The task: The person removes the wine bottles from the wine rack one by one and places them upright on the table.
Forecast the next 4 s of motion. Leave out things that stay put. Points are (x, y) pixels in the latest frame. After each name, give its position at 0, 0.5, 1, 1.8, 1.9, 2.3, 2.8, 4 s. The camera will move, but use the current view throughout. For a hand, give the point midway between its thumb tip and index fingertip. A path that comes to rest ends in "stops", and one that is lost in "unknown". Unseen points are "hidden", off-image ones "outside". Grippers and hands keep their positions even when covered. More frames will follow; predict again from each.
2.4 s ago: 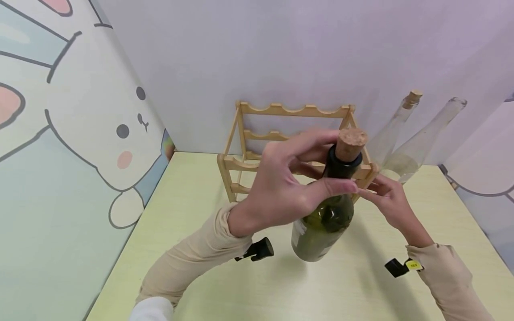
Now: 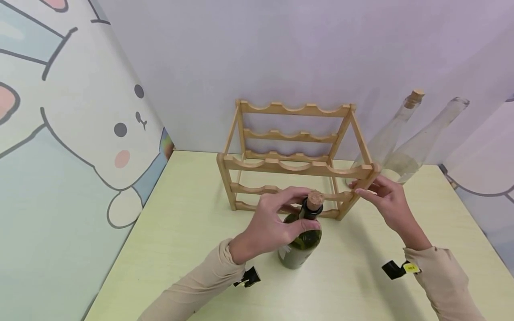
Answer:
dark green wine bottle with cork: (302, 237) (300, 239) (300, 237) (300, 237) (300, 237) (300, 237) (299, 236) (322, 232)
left hand: (321, 213) (314, 213) (273, 190) (218, 166) (219, 164) (225, 160) stops
right hand: (360, 184) (360, 184) (376, 185) (356, 210) (352, 213) (325, 219) (300, 223) (330, 216)

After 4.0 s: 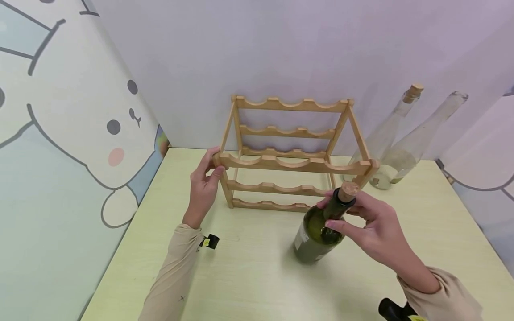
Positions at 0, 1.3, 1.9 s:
dark green wine bottle with cork: (321, 229) (377, 216) hidden
right hand: (330, 213) (399, 196) unknown

